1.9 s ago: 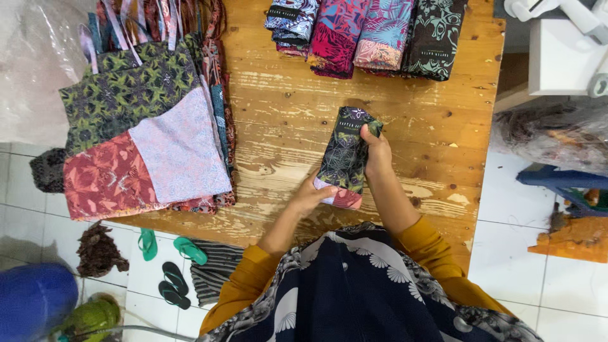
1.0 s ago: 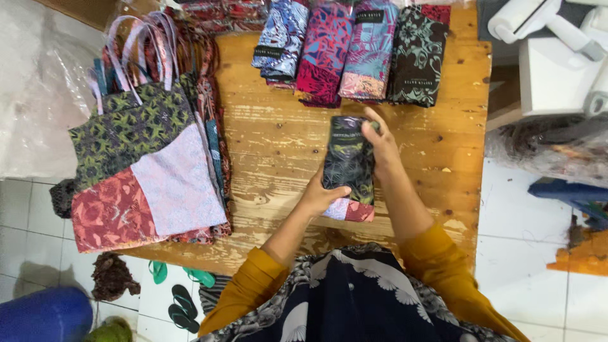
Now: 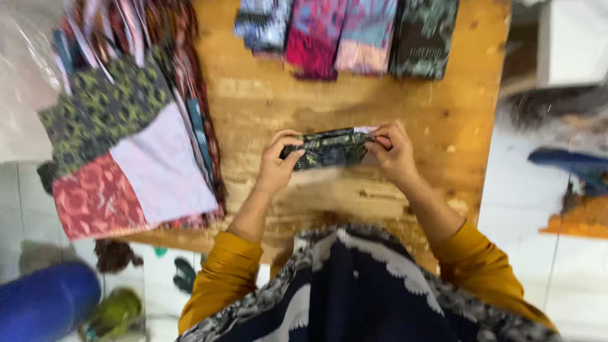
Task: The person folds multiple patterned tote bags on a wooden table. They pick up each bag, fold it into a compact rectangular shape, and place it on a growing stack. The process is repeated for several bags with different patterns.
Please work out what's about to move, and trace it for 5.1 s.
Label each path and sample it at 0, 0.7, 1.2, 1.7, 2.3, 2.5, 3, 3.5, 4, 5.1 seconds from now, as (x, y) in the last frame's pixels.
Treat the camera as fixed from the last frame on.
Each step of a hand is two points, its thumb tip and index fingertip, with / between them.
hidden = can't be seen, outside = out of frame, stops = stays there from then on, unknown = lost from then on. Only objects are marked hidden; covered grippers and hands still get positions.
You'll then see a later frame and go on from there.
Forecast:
green, red and lilac patchwork tote bag: (334, 149) (327, 189) (324, 193) (321, 196) (320, 171) (308, 76) (289, 18) (276, 27) stops
green, red and lilac patchwork tote bag: (125, 147) (125, 147) (125, 147) (125, 147) (125, 147) (125, 147) (125, 147) (125, 147) (106, 172) (149, 181)
left hand: (299, 151)/(299, 143) (301, 183)/(297, 184) (302, 181)/(302, 179) (303, 190)/(298, 170) (298, 171)/(299, 156) (267, 69)/(263, 55) (283, 26)/outside (198, 177)/(181, 166) (134, 235)/(116, 235) (115, 236)/(113, 228)
right hand: (370, 143)/(376, 135) (346, 184)/(348, 175) (355, 179)/(371, 157) (350, 183)/(351, 177) (344, 150)/(341, 139) (344, 41)/(345, 30) (303, 29)/outside (276, 183)/(272, 179) (209, 197)/(217, 190) (238, 219)/(238, 212)

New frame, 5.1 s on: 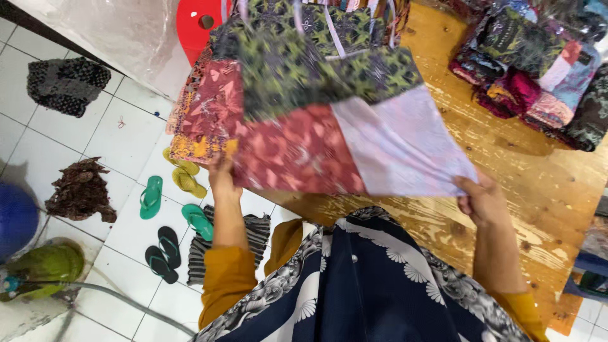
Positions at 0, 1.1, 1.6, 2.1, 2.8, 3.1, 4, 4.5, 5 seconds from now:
green, red and lilac patchwork tote bag: (337, 112) outside (496, 214) (497, 226) (499, 220) (503, 215) (500, 185) (515, 191) (514, 198)
left hand: (230, 158)/(224, 149) (499, 127)/(496, 104) (386, 219)/(382, 199) (451, 147)/(448, 121) (495, 118)/(495, 96) (459, 93)/(454, 85) (446, 163)/(446, 144) (410, 250)/(419, 225) (409, 205)/(411, 204)
right hand: (454, 178)/(451, 172) outside (562, 300)/(567, 288) (529, 269)/(534, 260) (583, 142)/(596, 138) outside (533, 202)/(546, 181) (554, 275)/(555, 254) (594, 267)/(594, 260)

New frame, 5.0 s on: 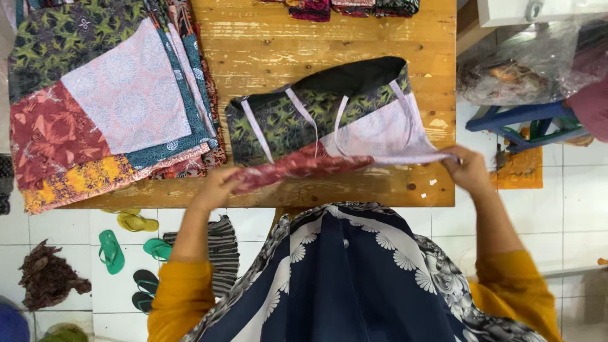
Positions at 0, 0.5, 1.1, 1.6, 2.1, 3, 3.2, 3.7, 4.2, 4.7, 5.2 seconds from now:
green, red and lilac patchwork tote bag: (328, 128) (323, 123) (332, 98) (352, 112) (301, 117) (244, 100) (248, 98) (254, 99) (258, 100) stops
left hand: (244, 175)/(250, 174) (223, 120)/(233, 119) (251, 98)/(246, 85) (274, 132)/(269, 123) (260, 198)/(260, 200) (263, 183)/(262, 192) (263, 180)/(261, 189) (270, 179)/(257, 176) (274, 180)/(279, 162) (275, 173)/(272, 177) (271, 168)/(268, 170)
right hand: (440, 159)/(437, 152) (399, 81)/(401, 79) (394, 50)/(396, 39) (407, 51)/(414, 42) (296, 30)/(289, 12) (256, 133)/(244, 112) (297, 176)/(279, 154) (324, 178)/(306, 164) (333, 177)/(315, 161) (317, 135)/(311, 124) (322, 141)/(320, 134)

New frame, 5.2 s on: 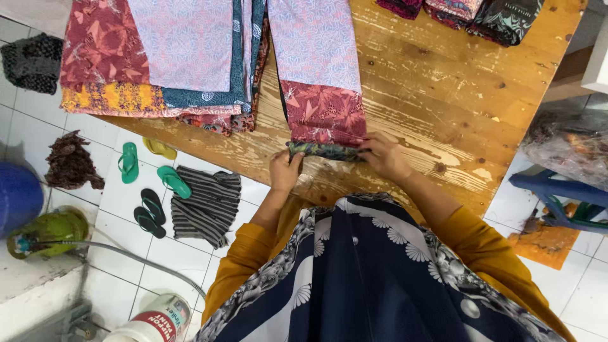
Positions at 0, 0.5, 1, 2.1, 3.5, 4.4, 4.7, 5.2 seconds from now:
green, red and lilac patchwork tote bag: (320, 81) (318, 81) (314, 87) (326, 90) (328, 119) (330, 121) (335, 126) (339, 146)
left hand: (301, 152)/(298, 152) (294, 149)/(293, 162) (294, 146)/(292, 157) (299, 136)/(292, 132) (301, 138)/(309, 111) (302, 132)/(316, 115) (321, 135)/(320, 118) (313, 145)/(309, 133)
right hand: (363, 146)/(365, 138) (360, 111)/(360, 107) (339, 165)/(332, 134) (363, 123)/(371, 114) (347, 104)/(326, 97) (359, 101)/(344, 81) (359, 108)/(351, 97) (363, 160)/(350, 141)

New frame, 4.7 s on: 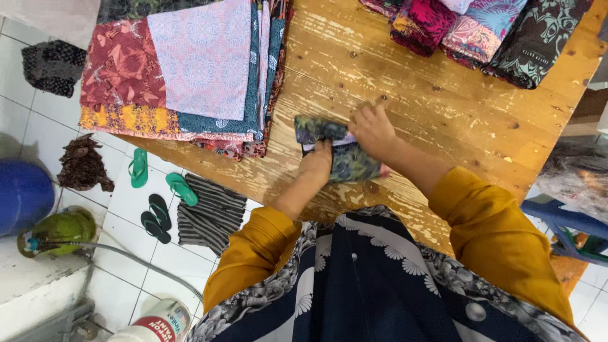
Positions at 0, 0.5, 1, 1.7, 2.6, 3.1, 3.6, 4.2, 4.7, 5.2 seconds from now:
green, red and lilac patchwork tote bag: (340, 150) (343, 170) (348, 167) (348, 163) (362, 197) (370, 192) (353, 212) (347, 211) (346, 197) (353, 196)
left hand: (326, 158)/(325, 141) (318, 169)/(314, 156) (324, 177)/(303, 161) (333, 202)/(331, 197) (355, 200)/(346, 187) (354, 202)/(359, 186) (332, 219)/(341, 211) (328, 210)/(337, 202) (339, 182)/(349, 173) (341, 175)/(349, 168)
right hand: (364, 135)/(356, 124) (367, 186)/(355, 168) (365, 193)/(356, 180) (367, 169)/(363, 160) (382, 177)/(371, 172) (397, 198)/(393, 188) (379, 230)/(381, 223) (373, 239)/(379, 232) (371, 229)/(372, 217) (378, 211)/(382, 201)

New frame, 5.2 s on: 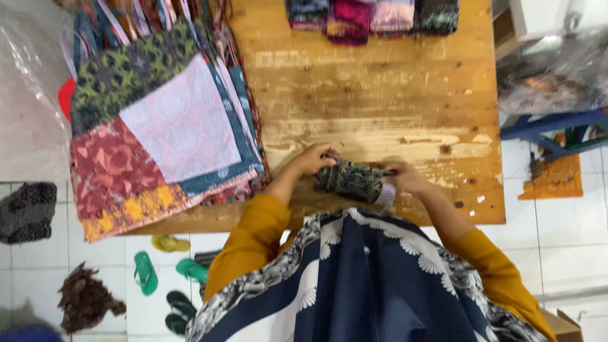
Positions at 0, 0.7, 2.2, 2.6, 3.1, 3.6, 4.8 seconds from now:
green, red and lilac patchwork tote bag: (354, 181) (346, 135) (312, 10) outside outside hidden hidden
green, red and lilac patchwork tote bag: (147, 116) (147, 116) (147, 116) (147, 116) (147, 116) (104, 112) (370, 41)
left hand: (335, 161)/(338, 153) (314, 111)/(312, 106) outside (247, 74)/(236, 55) (150, 203)/(131, 198) (142, 186)/(162, 179) (150, 87)/(124, 74)
right hand: (381, 178)/(380, 168) (371, 114)/(373, 112) outside (324, 45)/(316, 23) (200, 130)/(208, 122) (167, 133)/(172, 131) outside/(606, 40)

